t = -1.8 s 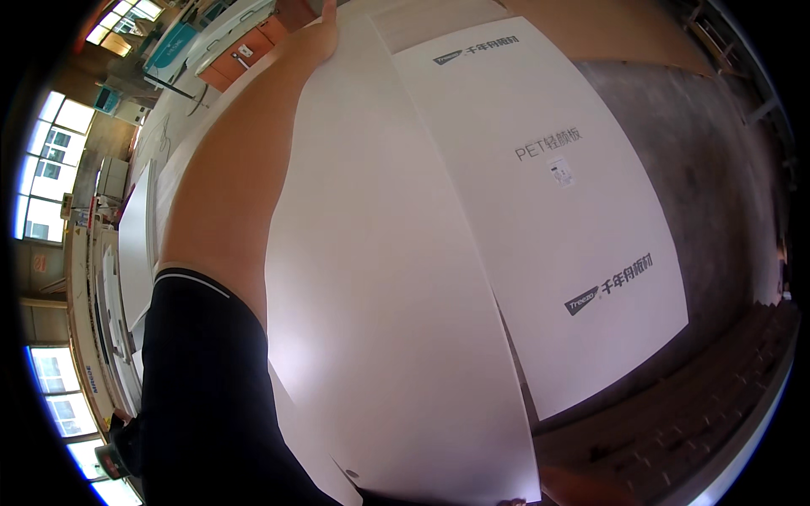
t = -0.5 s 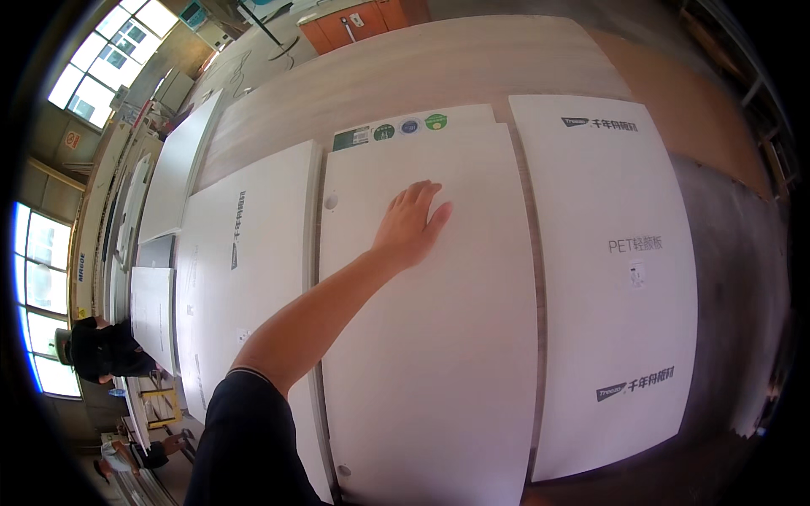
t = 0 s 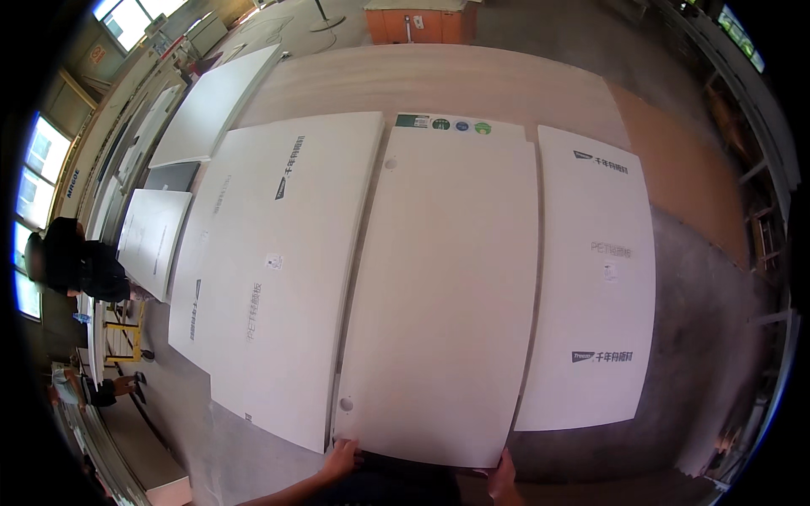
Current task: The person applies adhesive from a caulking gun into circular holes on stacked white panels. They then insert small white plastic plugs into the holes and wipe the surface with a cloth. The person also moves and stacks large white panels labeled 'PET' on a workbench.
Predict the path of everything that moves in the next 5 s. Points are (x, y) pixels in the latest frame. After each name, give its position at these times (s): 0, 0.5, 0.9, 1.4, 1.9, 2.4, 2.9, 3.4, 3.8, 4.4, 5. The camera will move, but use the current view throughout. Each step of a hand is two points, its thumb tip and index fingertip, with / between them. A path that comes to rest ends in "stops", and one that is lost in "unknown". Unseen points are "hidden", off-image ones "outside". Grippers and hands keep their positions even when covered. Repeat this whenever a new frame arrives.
white panel with two hinge holes: (443, 293) (445, 290) (449, 290) (436, 288) (441, 287) (448, 284) (455, 280) (447, 274) (449, 272) (452, 281) (452, 286)
left hand: (357, 439)/(356, 441) (362, 427)/(380, 424) (350, 424)/(376, 421) (327, 426)/(362, 419) (333, 418)/(370, 413) (332, 415)/(365, 408) (331, 414)/(363, 407) (334, 410)/(364, 404) (362, 411)/(378, 409) (374, 406)/(387, 398) (349, 403)/(360, 401)
right hand: (495, 451)/(488, 447) (507, 438)/(499, 434) (514, 435)/(502, 433) (521, 427)/(511, 432) (528, 426)/(521, 428) (520, 429)/(510, 432) (521, 424)/(510, 431) (521, 414)/(509, 425) (512, 415)/(514, 417) (520, 417)/(522, 412) (534, 426)/(535, 423)

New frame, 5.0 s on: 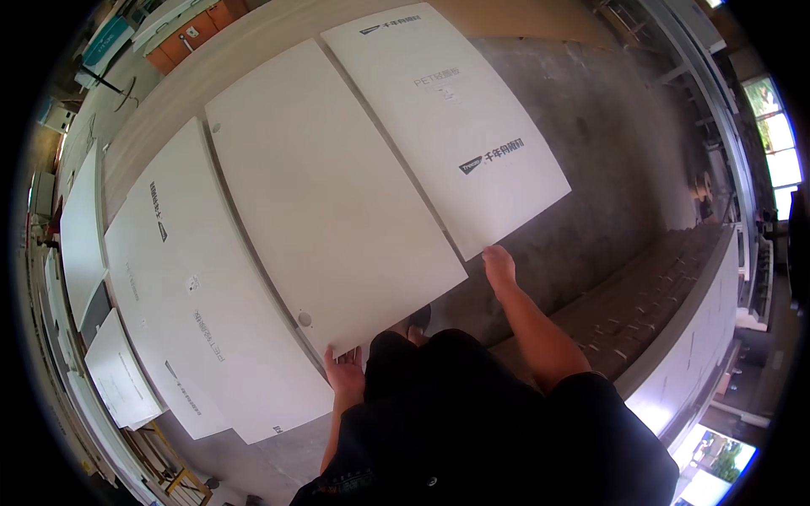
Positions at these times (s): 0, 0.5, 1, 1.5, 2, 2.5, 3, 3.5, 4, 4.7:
white panel with two hinge holes: (327, 196) (321, 187) (313, 176) (306, 167) (361, 101) (444, 105) (447, 104) (438, 103) stops
left hand: (327, 349)/(337, 342) (290, 302)/(278, 303) (287, 276)/(274, 291) (243, 266)/(262, 269) (280, 184)/(302, 201) (394, 168)/(408, 190) (414, 170)/(426, 187) (434, 192)/(419, 200) (450, 196)/(429, 198) (448, 196)/(427, 192)
right hand: (485, 253)/(484, 252) (438, 251)/(446, 242) (436, 238)/(452, 242) (456, 217)/(457, 241) (505, 159)/(496, 180) (568, 156)/(561, 166) (565, 148)/(562, 162) (553, 148)/(557, 141) (508, 103)/(513, 92) (511, 102)/(517, 94)

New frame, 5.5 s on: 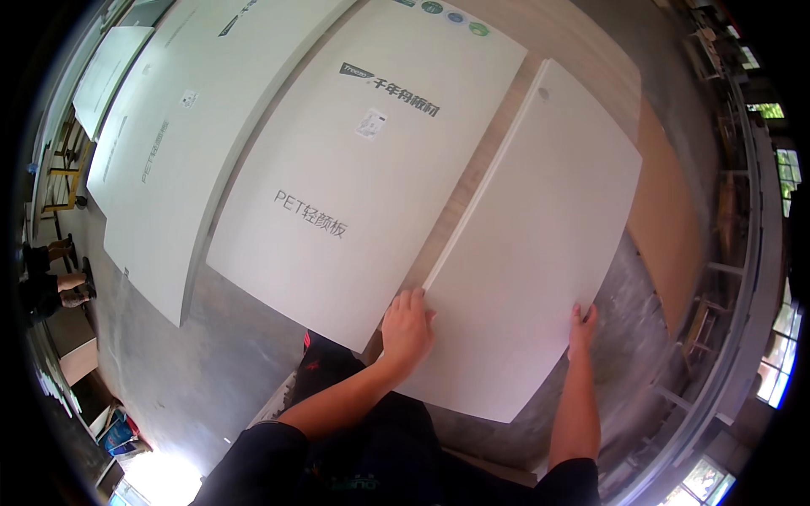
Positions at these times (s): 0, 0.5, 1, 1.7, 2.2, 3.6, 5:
white panel with two hinge holes: (534, 240) (542, 240) (505, 273) (506, 294) (547, 271) (495, 256) (495, 256)
left hand: (429, 313)/(421, 293) (426, 312)/(417, 293) (387, 364)/(379, 338) (383, 373)/(377, 345) (388, 371)/(378, 358) (369, 377)/(362, 361) (254, 381)/(258, 378)
right hand: (577, 306)/(588, 304) (574, 304)/(587, 304) (578, 305)/(576, 308) (498, 414)/(539, 381) (503, 406)/(539, 380) (538, 325)/(564, 301) (240, 287)/(230, 260)

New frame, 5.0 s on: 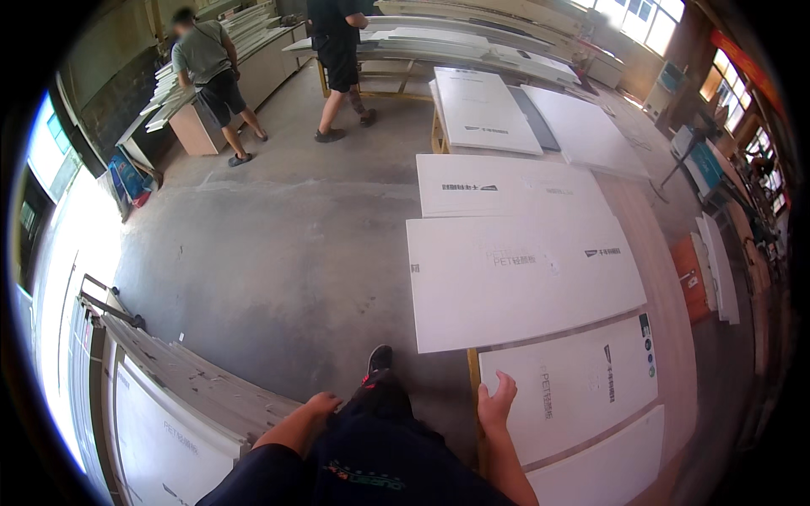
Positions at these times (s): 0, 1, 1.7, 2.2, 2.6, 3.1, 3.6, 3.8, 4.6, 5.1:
left hand: (342, 403)/(340, 403) (256, 287)/(259, 296) (231, 239)/(233, 247) (194, 171)/(195, 176) (192, 181)/(193, 187) (173, 169)/(175, 172) (178, 168)/(180, 172) stops
right hand: (483, 388)/(499, 373) (397, 192)/(403, 188) (274, 161)/(279, 162) (277, 156)/(280, 160) (246, 115)/(247, 117) (242, 149)/(244, 152) (224, 131)/(225, 133) (224, 133)/(225, 135) (226, 129)/(228, 131) (223, 125)/(224, 127)

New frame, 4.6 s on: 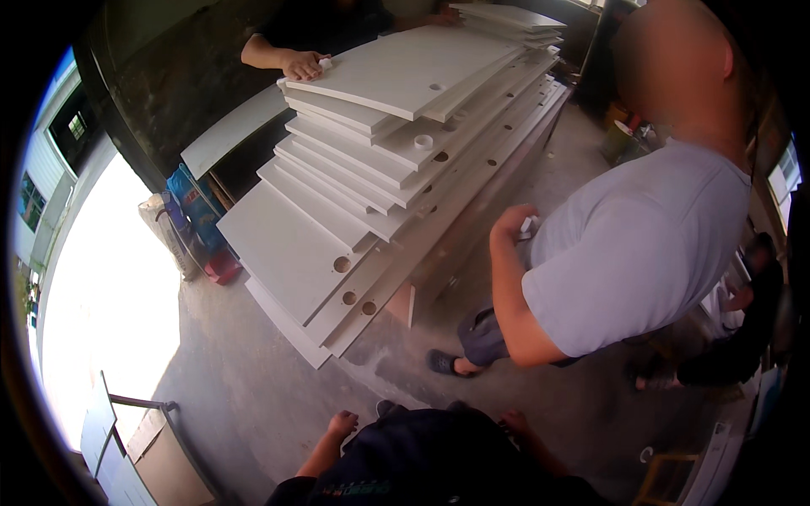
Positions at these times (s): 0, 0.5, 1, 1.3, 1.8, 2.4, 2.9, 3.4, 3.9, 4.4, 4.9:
right hand: (502, 415)/(501, 417) (503, 415)/(502, 418) (498, 420)/(498, 423) (499, 418)/(497, 421) (497, 417)/(496, 419) (496, 417)/(494, 420) (488, 424)/(487, 429) (492, 429)/(491, 431) (497, 421)/(496, 426) (497, 418)/(496, 421) (494, 415)/(494, 418)

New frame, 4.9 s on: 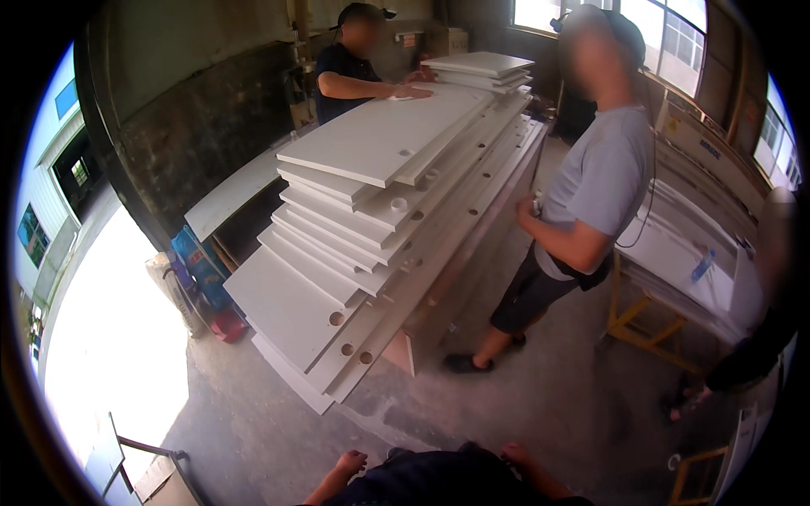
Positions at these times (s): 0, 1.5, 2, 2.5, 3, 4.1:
left hand: (367, 455)/(365, 458) (353, 460)/(354, 463) (362, 448)/(363, 451) (380, 433)/(380, 437) (392, 450)/(386, 451) (380, 344)/(387, 346)
right hand: (501, 450)/(501, 453) (488, 455)/(486, 457) (480, 413)/(478, 414) (476, 369)/(474, 371) (507, 386)/(509, 389) (486, 300)/(480, 299)

